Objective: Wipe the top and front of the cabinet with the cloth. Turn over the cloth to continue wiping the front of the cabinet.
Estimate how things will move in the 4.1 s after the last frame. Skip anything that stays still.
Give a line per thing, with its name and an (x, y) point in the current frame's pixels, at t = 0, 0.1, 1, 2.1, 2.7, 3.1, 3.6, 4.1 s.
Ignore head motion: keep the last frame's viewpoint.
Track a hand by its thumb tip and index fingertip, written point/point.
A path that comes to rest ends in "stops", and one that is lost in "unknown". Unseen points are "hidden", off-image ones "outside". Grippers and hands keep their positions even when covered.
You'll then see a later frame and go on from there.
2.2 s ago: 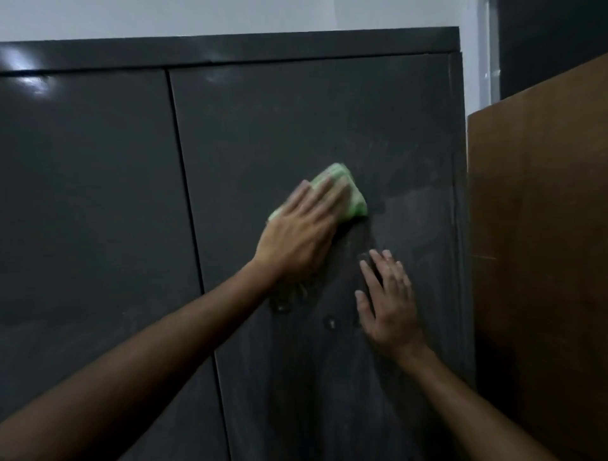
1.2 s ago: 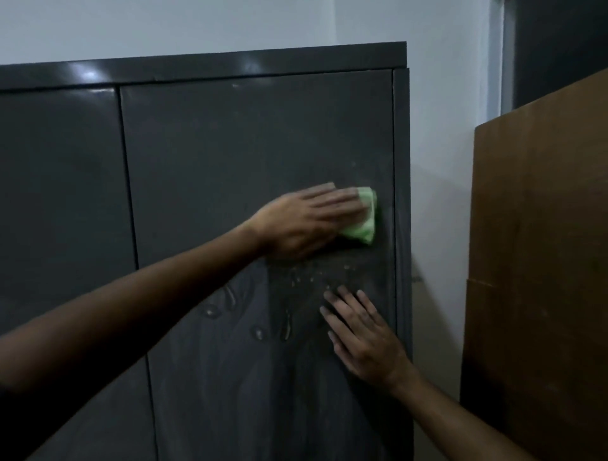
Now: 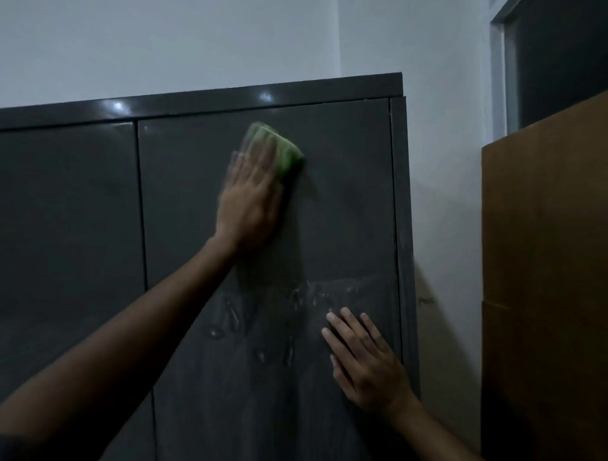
green and grey cleaning cloth: (271, 154) (321, 221) (398, 288) (359, 317) (337, 367) (341, 403) (344, 446) (330, 420)
left hand: (280, 182)/(275, 143) (307, 245)/(326, 216) (375, 303)/(407, 284) (351, 339)/(336, 315) (301, 338)/(328, 344) (308, 371)/(323, 373) (333, 408)/(339, 409) (270, 388)/(283, 379)
right hand: (336, 357)/(329, 326) (336, 357)/(328, 327) (336, 356)/(328, 328) (381, 356)/(384, 346) (361, 356)/(361, 367) (367, 356)/(374, 352) (334, 394)/(344, 419) (405, 389)/(398, 391)

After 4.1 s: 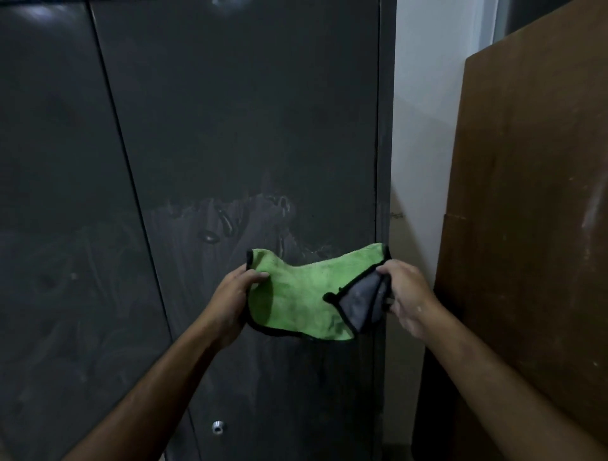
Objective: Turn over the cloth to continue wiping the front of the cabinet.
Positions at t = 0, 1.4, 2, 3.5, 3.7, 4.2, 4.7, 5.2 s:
green and grey cleaning cloth: (316, 295) (327, 291) (347, 303) (366, 237) (357, 168) (314, 157) (265, 175) (220, 273)
left hand: (266, 275)/(277, 269) (315, 255)/(320, 249) (316, 279)/(324, 267) (301, 226)/(301, 213) (240, 231)/(235, 220) (217, 285)/(205, 253) (213, 284)/(198, 253) (166, 294)/(154, 262)
right hand: (377, 270)/(370, 271) (333, 255)/(329, 248) (342, 247)/(337, 259) (363, 217)/(367, 213) (357, 186)/(364, 148) (320, 171)/(315, 145) (268, 199)/(263, 170) (233, 275)/(214, 264)

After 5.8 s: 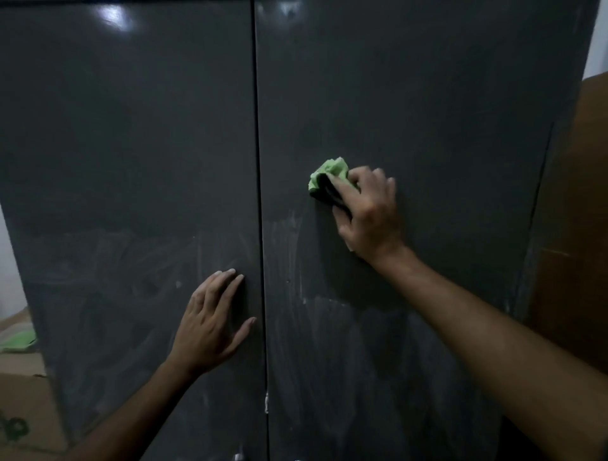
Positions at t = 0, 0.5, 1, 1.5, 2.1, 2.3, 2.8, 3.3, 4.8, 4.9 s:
green and grey cleaning cloth: (333, 186) (262, 264) (246, 255) (247, 193) (209, 302) (209, 199) (174, 247) (136, 306) (52, 262) (50, 279)
left hand: (251, 317)/(235, 274) (249, 324)/(233, 276) (245, 326)/(233, 280) (197, 327)/(194, 286) (189, 329)/(180, 284) (165, 328)/(155, 285) (141, 327)/(139, 283) (106, 332)/(109, 292) (66, 326)/(74, 299) (58, 330)/(69, 309)
right hand: (339, 205)/(332, 176) (278, 272)/(260, 254) (266, 260)/(246, 244) (260, 210)/(245, 185) (223, 299)/(207, 293) (230, 213)/(215, 174) (190, 253)/(173, 234) (154, 298)/(137, 290) (72, 265)/(55, 244) (66, 274)/(55, 263)

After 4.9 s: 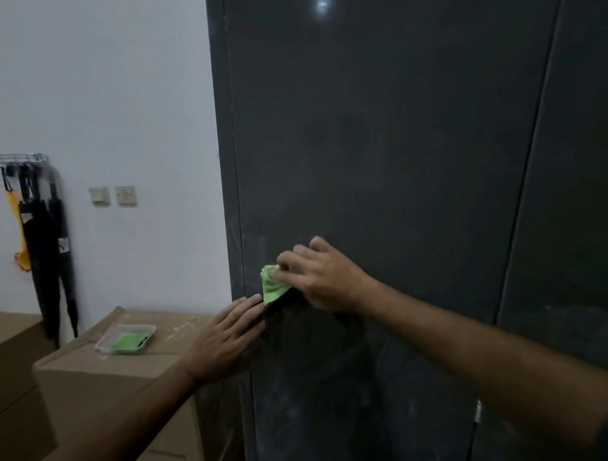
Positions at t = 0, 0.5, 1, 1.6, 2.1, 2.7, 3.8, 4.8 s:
green and grey cleaning cloth: (278, 283) (241, 217) (239, 243) (277, 292) (275, 318) (308, 313) (435, 340) (515, 335)
left hand: (260, 335)/(266, 314) (261, 338)/(272, 312) (257, 343)/(265, 319) (283, 296)/(269, 265) (270, 332)/(281, 308) (300, 323)/(311, 299) (426, 350)/(450, 332) (504, 340)/(536, 324)
right hand: (298, 277)/(276, 265) (266, 222)/(247, 202) (263, 251)/(240, 230) (284, 308)/(276, 293) (448, 351)/(465, 336) (459, 392)/(483, 360) (523, 386)/(535, 357) (590, 395)/(600, 357)

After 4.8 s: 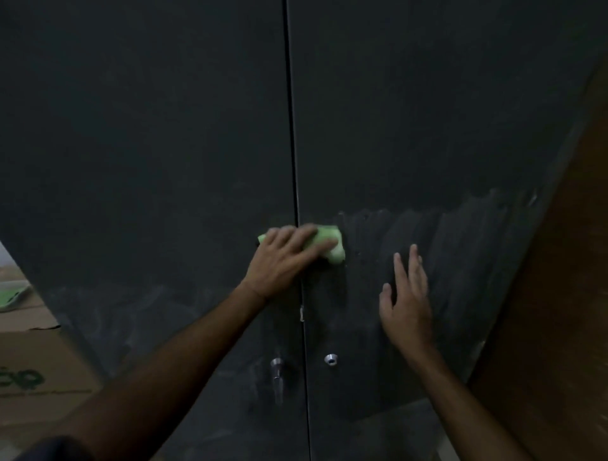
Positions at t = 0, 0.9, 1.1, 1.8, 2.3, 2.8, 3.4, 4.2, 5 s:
green and grey cleaning cloth: (315, 243) (363, 193) (392, 255) (442, 242) (468, 224) (495, 186) (503, 214) (549, 174) (563, 134)
left hand: (310, 249)/(330, 231) (358, 216)/(367, 179) (375, 258)/(412, 245) (435, 248)/(460, 227) (457, 228)/(484, 207) (487, 199)/(508, 170) (488, 228)/(535, 200) (537, 181)/(574, 159) (549, 144)/(576, 111)
right hand: (386, 287)/(397, 255) (459, 290)/(460, 253) (464, 299)/(448, 263) (496, 269)/(465, 261) (496, 281)/(479, 274) (506, 269)/(517, 249) (493, 275)/(508, 279) (502, 272)/(513, 264) (499, 273)/(513, 267)

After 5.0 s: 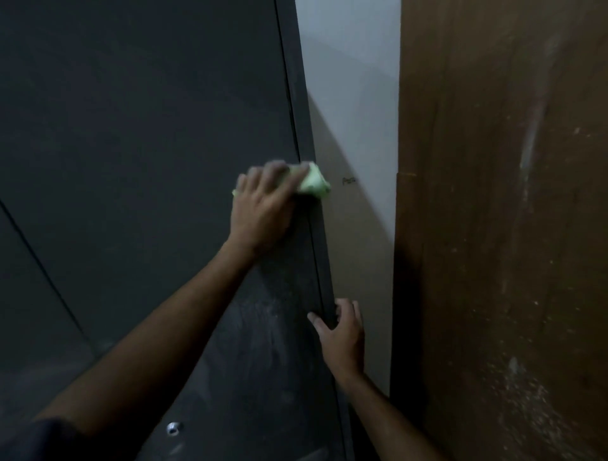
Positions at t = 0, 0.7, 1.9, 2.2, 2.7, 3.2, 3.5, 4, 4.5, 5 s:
green and grey cleaning cloth: (298, 182) (260, 259) (310, 292) (281, 198) (226, 162) (128, 226) (152, 234) (280, 269) (291, 268) (322, 303)
left hand: (293, 191)/(297, 161) (254, 264)/(272, 243) (305, 301)/(323, 283) (274, 211)/(273, 181) (220, 184)/(206, 148) (136, 246)/(110, 221) (160, 251)/(142, 219) (267, 281)/(287, 254) (285, 281)/(296, 252) (314, 318)/(328, 290)
right hand: (311, 315)/(332, 304) (312, 313)/(333, 302) (315, 319)/(331, 305) (312, 315)/(332, 304) (312, 313)/(333, 301) (312, 313)/(333, 302) (312, 313)/(333, 302) (313, 316)/(334, 303) (314, 317)/(335, 300) (317, 338)/(328, 314)

